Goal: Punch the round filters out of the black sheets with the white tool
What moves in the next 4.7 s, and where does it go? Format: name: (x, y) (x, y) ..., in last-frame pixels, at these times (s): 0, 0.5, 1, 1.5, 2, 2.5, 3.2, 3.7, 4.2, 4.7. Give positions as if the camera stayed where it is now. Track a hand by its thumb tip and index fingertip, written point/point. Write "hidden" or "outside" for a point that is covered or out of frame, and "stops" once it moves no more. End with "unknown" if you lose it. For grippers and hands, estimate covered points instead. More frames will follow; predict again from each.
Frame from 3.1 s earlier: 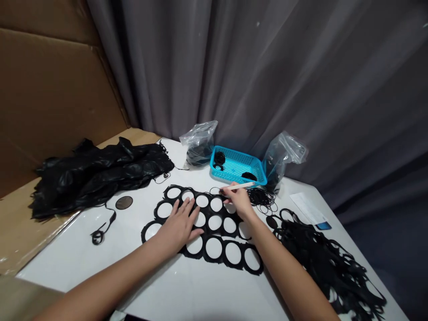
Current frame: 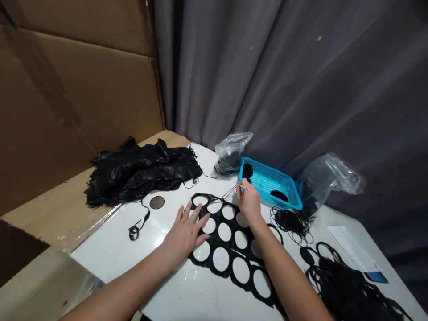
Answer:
white pen-like tool: (243, 186) (214, 195) (214, 195) (212, 197) (234, 181) (333, 223) (288, 245) (285, 247) (308, 228) (279, 231)
black sheet with round holes: (231, 243) (230, 242) (230, 243) (230, 243) (230, 240) (231, 235) (233, 236) (233, 235) (232, 233) (235, 235)
left hand: (207, 234)/(209, 215) (201, 223)/(197, 209) (199, 223)/(197, 208) (199, 223)/(197, 208) (197, 222)/(196, 209) (199, 216)/(195, 201) (221, 269)/(232, 246) (251, 278)/(257, 250) (250, 277)/(257, 251) (240, 269)/(242, 244)
right hand: (238, 184)/(235, 187) (200, 201)/(201, 204) (199, 203)/(201, 205) (199, 203)/(201, 206) (231, 178)/(227, 181) (310, 215)/(312, 223) (269, 243)/(269, 248) (268, 246)/(271, 252) (301, 229)/(295, 230) (263, 231)/(265, 237)

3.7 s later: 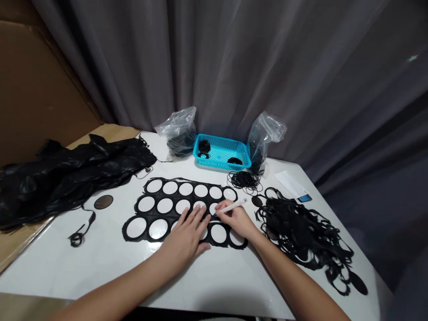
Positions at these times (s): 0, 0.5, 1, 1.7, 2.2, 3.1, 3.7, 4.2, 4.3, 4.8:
white pen-like tool: (232, 206) (250, 186) (225, 195) (213, 211) (216, 209) (240, 193) (198, 201) (195, 205) (195, 205) (212, 187)
left hand: (209, 242)/(212, 217) (210, 241)/(214, 218) (197, 238)/(198, 217) (194, 240)/(197, 219) unknown
right hand: (218, 211)/(222, 215) (246, 188)/(242, 191) (212, 200)/(215, 204) (200, 215)/(199, 219) (202, 214)/(202, 218) (229, 192)/(226, 197) (183, 210)/(185, 213) (181, 213)/(182, 217) (181, 213)/(182, 216) (209, 188)/(208, 194)

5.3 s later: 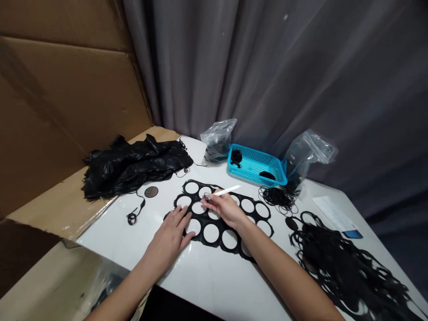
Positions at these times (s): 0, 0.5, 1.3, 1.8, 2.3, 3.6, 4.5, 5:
white pen-like tool: (224, 191) (210, 204) (228, 182) (195, 198) (193, 199) (188, 218) (231, 184) (209, 223)
bunch of thin black rings: (207, 196) (199, 205) (208, 188) (181, 203) (180, 202) (176, 217) (217, 187) (198, 219)
left hand: (194, 231)/(192, 214) (192, 234)/(194, 216) (187, 229)/(185, 212) (181, 228)/(181, 212) (181, 228)/(181, 212) (169, 251)/(174, 239) (168, 250)/(173, 239) (186, 256)/(190, 241)
right hand: (207, 193)/(213, 198) (198, 208)/(199, 211) (209, 183)/(215, 186) (182, 205)/(186, 209) (182, 205)/(184, 209) (174, 228)/(177, 233) (212, 184)/(218, 190) (194, 232)/(199, 235)

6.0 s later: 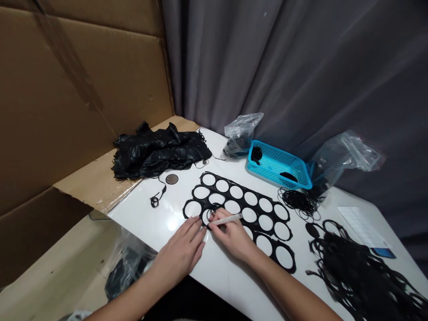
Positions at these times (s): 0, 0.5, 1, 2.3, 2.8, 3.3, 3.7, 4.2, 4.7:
white pen-like tool: (226, 219) (276, 192) (248, 223) (303, 217) (271, 238) (256, 259) (345, 241) (292, 244) (277, 259)
black sheet with round holes: (239, 216) (237, 215) (240, 213) (244, 214) (241, 212) (241, 211) stops
bunch of thin black rings: (215, 211) (253, 194) (235, 217) (276, 217) (255, 226) (252, 230) (303, 230) (277, 235) (273, 235)
left hand: (203, 242)/(209, 228) (203, 239)/(210, 232) (218, 247)/(226, 235) (233, 248)/(243, 241) (234, 253)/(245, 246) (232, 252)/(245, 246) (236, 249)/(246, 248) (255, 258)/(265, 250) (251, 258)/(264, 251)
right hand: (212, 224)/(214, 231) (254, 186)/(258, 194) (232, 227)/(237, 235) (278, 212)/(279, 217) (251, 237)/(256, 247) (251, 246)/(247, 252) (314, 225)/(315, 233) (271, 241)/(276, 253) (268, 249)/(265, 258)

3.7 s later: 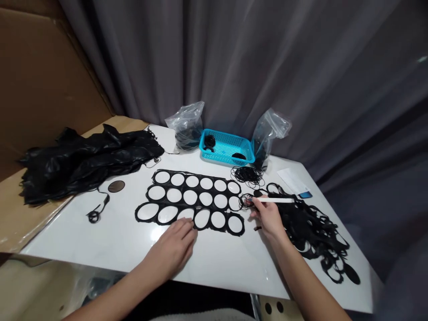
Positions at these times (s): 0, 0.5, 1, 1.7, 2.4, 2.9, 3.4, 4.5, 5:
white pen-like tool: (273, 201) (237, 217) (227, 234) (283, 205) (253, 226) (298, 209) (319, 193) (286, 181) (261, 223)
bunch of thin black rings: (247, 202) (225, 213) (223, 214) (258, 209) (240, 216) (271, 207) (290, 196) hidden hidden
left hand: (191, 239)/(201, 235) (210, 240)/(219, 230) (208, 242)/(218, 231) (224, 240)/(235, 231) (223, 242)/(232, 233) (221, 243)/(232, 234) (229, 218)/(238, 218) (228, 231)/(236, 226) (224, 234)/(234, 227)
right hand: (252, 195)/(256, 201) (221, 221)/(226, 229) (219, 229)/(217, 237) (262, 203)/(263, 208) (238, 225)/(238, 231) (277, 203)/(275, 208) (293, 190)/(293, 196) (265, 181)/(262, 184) (243, 222)/(244, 228)

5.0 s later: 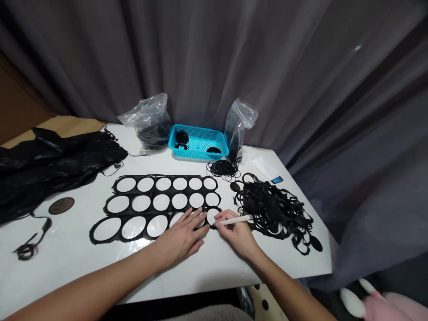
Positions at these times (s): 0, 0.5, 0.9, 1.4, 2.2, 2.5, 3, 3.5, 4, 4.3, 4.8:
white pen-like tool: (235, 220) (222, 243) (254, 189) (263, 180) (224, 178) (221, 182) (221, 182) (231, 172) (259, 162) (242, 170) (209, 179)
left hand: (201, 239)/(211, 229) (198, 238)/(210, 229) (202, 241)/(214, 222) (208, 238)/(218, 225) (201, 214)/(205, 196) (205, 214)/(208, 196) (205, 214)/(208, 197) (203, 215)/(209, 197) (202, 214)/(208, 197) (192, 204)/(196, 190) (191, 211)/(193, 194)
right hand: (218, 222)/(220, 228) (219, 227)/(212, 227) (239, 188)/(238, 194) (245, 176)/(248, 182) (211, 181)/(214, 186) (210, 185)/(211, 189) (210, 185)/(210, 189) (228, 171)/(226, 175) (246, 163)/(249, 166) (226, 167)/(232, 169) (193, 185)/(198, 189)

